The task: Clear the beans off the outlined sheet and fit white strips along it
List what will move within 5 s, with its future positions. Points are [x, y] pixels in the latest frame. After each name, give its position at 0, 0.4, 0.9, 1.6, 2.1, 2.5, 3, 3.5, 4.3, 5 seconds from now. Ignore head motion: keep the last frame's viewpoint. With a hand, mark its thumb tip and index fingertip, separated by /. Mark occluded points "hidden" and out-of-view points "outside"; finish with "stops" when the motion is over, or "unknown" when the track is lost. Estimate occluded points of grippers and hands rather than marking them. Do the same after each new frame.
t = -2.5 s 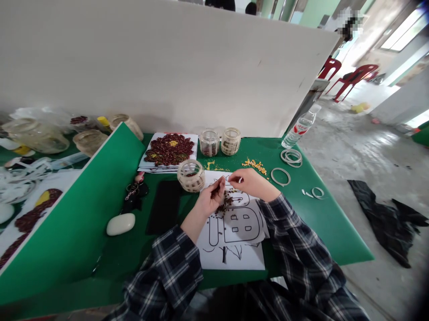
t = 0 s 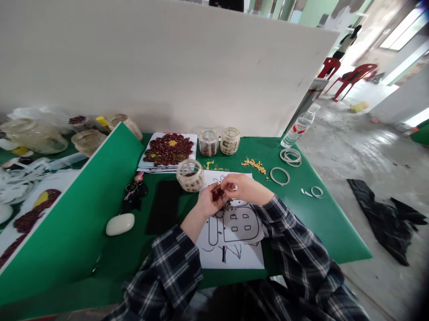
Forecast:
handful of dark red beans: [217, 193] [215, 191] [214, 191] [217, 194] [210, 188] [211, 186] [212, 186] [216, 193] [208, 189] [207, 189]
left hand: [218, 184]/[221, 182] [220, 179]/[219, 188] [214, 182]/[218, 185] [219, 184]/[221, 182] [212, 181]/[211, 177] [210, 181]/[212, 175] [211, 180]/[212, 177] [218, 184]/[219, 181] [211, 178]/[207, 187] [211, 178]/[207, 187]
right hand: [229, 191]/[223, 191] [232, 192]/[228, 191] [230, 192]/[229, 193] [226, 188]/[218, 189] [227, 190]/[220, 190] [227, 191]/[222, 193] [229, 193]/[225, 190] [224, 189]/[219, 188] [222, 182]/[222, 179] [227, 188]/[224, 188]

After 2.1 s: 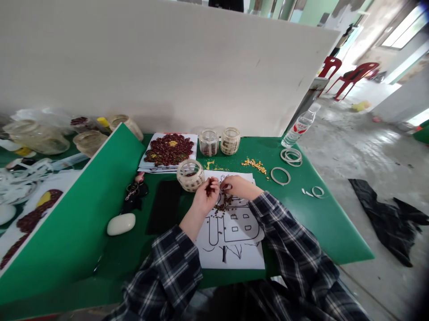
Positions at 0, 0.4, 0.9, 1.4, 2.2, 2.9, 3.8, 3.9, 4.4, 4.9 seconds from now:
left hand: [212, 181]/[210, 178] [210, 181]/[211, 175] [211, 180]/[212, 177] [218, 184]/[219, 181] [211, 178]/[206, 188] [211, 178]/[207, 187] unknown
right hand: [226, 190]/[220, 190] [227, 191]/[222, 193] [229, 193]/[225, 190] [223, 189]/[219, 188] [222, 182]/[222, 179] [226, 188]/[224, 188] [223, 187]/[222, 189] [228, 192]/[225, 195] [230, 197]/[226, 201] [228, 198]/[226, 201]

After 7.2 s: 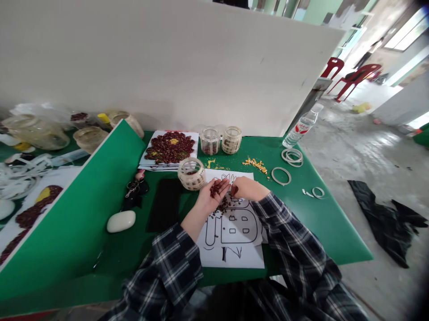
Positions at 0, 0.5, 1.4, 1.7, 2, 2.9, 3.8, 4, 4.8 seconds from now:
right hand: [237, 196]/[233, 197] [233, 194]/[232, 196] [235, 189]/[231, 190] [233, 185]/[228, 186] [233, 199]/[231, 200] [231, 185]/[227, 188] [232, 200]/[231, 199] [233, 194]/[232, 196] [238, 201]/[235, 200]

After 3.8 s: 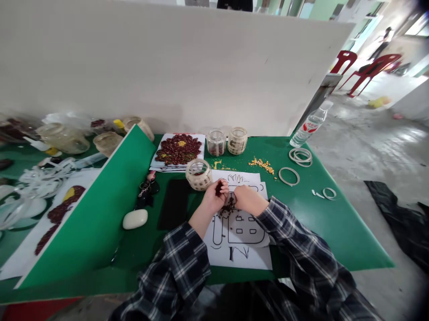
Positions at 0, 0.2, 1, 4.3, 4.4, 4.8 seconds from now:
left hand: [223, 181]/[221, 181] [223, 180]/[225, 178] [224, 182]/[226, 177] [192, 140]/[194, 136] [195, 142]/[196, 137] [205, 156]/[210, 146]

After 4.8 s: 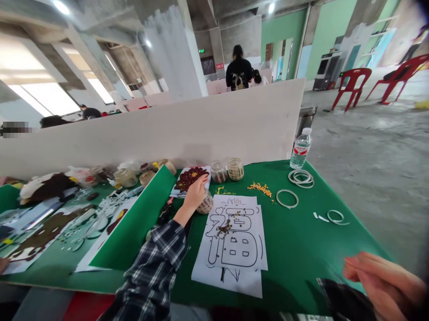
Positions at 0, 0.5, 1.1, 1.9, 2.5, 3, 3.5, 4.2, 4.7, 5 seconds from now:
left hand: [204, 182]/[209, 175] [210, 189]/[214, 182] [216, 196]/[213, 176] [222, 232]/[221, 228] [220, 229]/[221, 226] [220, 228]/[222, 227] stops

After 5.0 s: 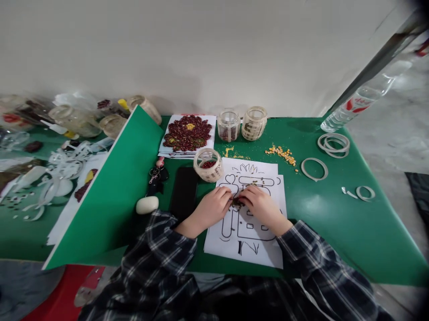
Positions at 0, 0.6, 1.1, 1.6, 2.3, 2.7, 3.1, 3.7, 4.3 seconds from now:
right hand: [242, 198]/[239, 200] [259, 190]/[259, 191] [246, 207]/[244, 209] [245, 205]/[242, 201] [244, 205]/[242, 205] [250, 196]/[251, 203] [245, 200]/[242, 201] [250, 196]/[248, 200] [240, 205]/[240, 206]

